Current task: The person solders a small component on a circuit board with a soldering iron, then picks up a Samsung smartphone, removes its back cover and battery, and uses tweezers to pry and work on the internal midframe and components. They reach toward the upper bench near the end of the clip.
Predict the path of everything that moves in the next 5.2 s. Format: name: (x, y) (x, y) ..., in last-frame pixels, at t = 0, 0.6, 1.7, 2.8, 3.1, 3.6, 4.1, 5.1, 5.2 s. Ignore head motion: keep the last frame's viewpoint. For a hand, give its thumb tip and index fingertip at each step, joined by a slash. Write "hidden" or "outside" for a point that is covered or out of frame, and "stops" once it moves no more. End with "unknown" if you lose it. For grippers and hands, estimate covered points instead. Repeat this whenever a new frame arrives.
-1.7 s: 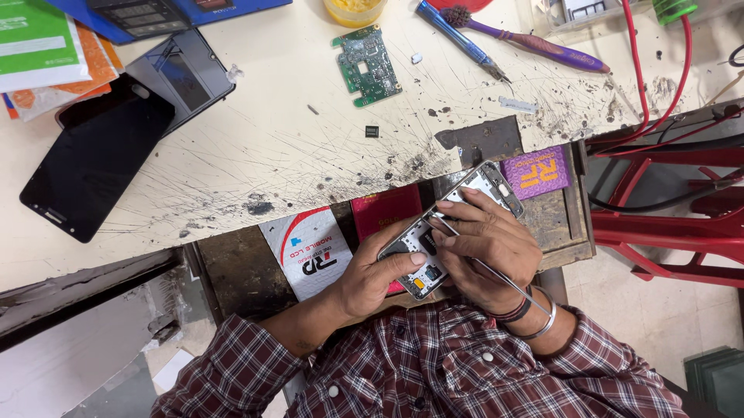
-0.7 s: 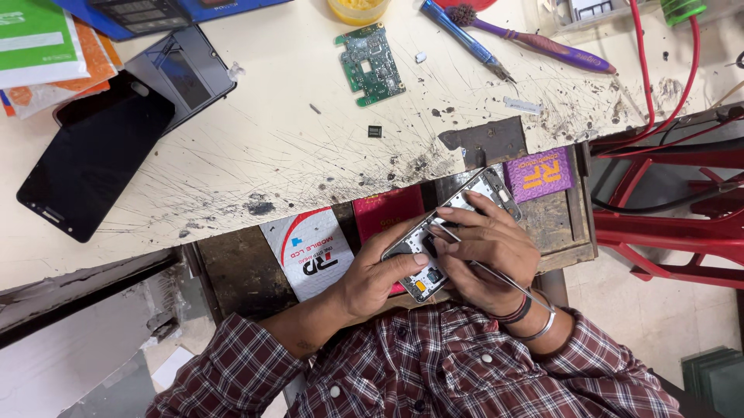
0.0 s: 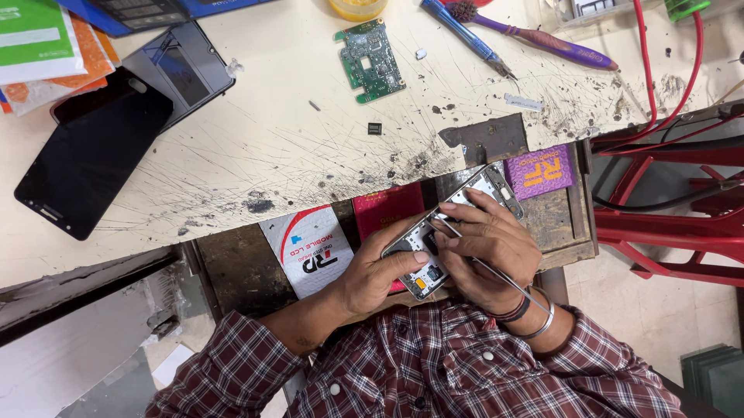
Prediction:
metal tweezers: (489, 267) (492, 263) (504, 262) (496, 264) (494, 264) (500, 264) (502, 262) (514, 255) (518, 252)
right hand: (437, 234)/(452, 242) (441, 233)/(455, 238) (449, 227)/(460, 230) (446, 235)/(461, 239) (447, 234)/(458, 238) (445, 232)/(457, 236) (448, 232)/(459, 234) (463, 220)/(479, 228) (468, 223)/(484, 229)

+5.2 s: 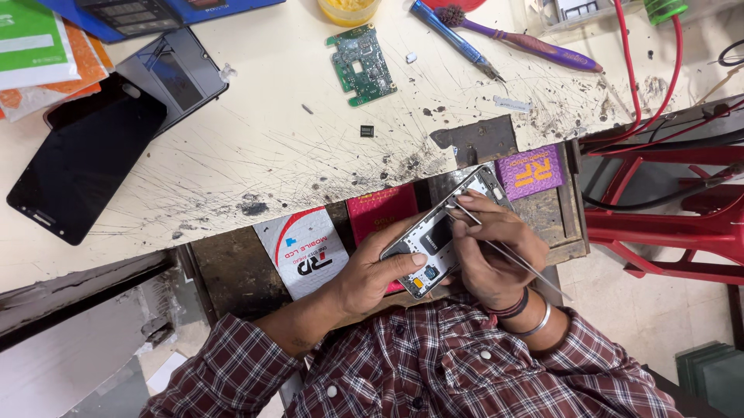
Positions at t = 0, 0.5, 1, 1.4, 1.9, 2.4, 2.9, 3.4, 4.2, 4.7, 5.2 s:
metal tweezers: (508, 248) (527, 246) (497, 259) stops
right hand: (459, 221)/(474, 226) (473, 229)/(493, 226) (447, 241)/(454, 236) (444, 243)/(453, 238) (443, 237)/(453, 232) (443, 242)/(452, 239) (438, 243)/(447, 243) (446, 236)/(454, 229) (441, 238)/(449, 236) stops

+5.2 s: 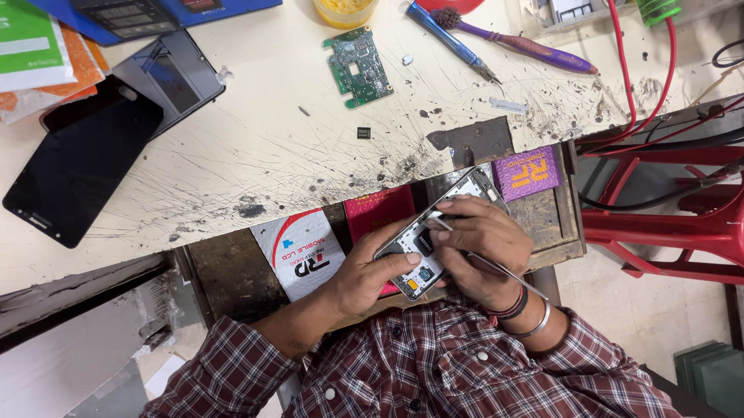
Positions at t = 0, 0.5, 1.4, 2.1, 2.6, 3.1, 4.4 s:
opened Samsung phone body with exposed midframe: (439, 232) (440, 232) (440, 231) (441, 231) (442, 230) (441, 230) (444, 248)
metal tweezers: (489, 260) (487, 260) (498, 246) (498, 251) (501, 247) (499, 252) (523, 211)
left hand: (414, 258)/(431, 222) (416, 255)/(431, 216) (415, 254)/(432, 222) (416, 256)/(433, 223) (417, 257)/(434, 224) (417, 258)/(434, 224) (404, 238)/(431, 228)
right hand: (436, 238)/(443, 234) (438, 236)/(444, 232) (446, 223)/(454, 220) (445, 229)/(452, 222) (450, 221)/(459, 218) (445, 230)/(452, 225) (540, 245)/(541, 220)

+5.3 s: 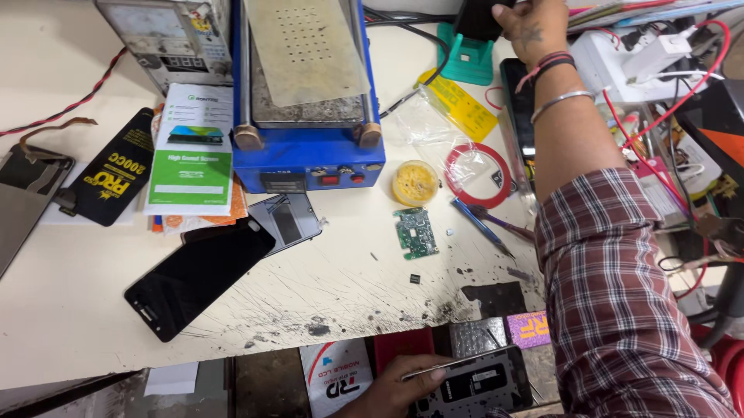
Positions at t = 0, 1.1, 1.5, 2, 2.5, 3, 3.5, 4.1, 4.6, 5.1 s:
left hand: (440, 370)/(459, 370) (437, 363)/(458, 364) (438, 363)/(459, 364) (438, 361)/(459, 364) (437, 361)/(458, 365) (438, 357)/(459, 365) stops

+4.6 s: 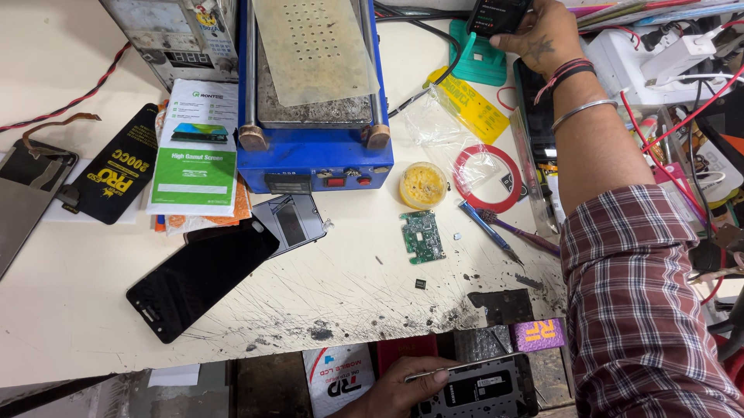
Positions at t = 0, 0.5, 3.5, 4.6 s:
right hand: (484, 39)/(503, 5) (490, 14)/outside unknown

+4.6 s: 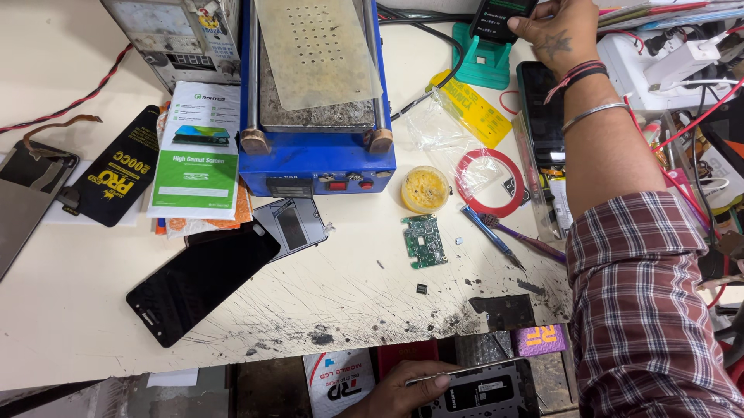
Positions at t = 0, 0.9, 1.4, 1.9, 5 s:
right hand: (500, 12)/(519, 2) outside outside outside unknown

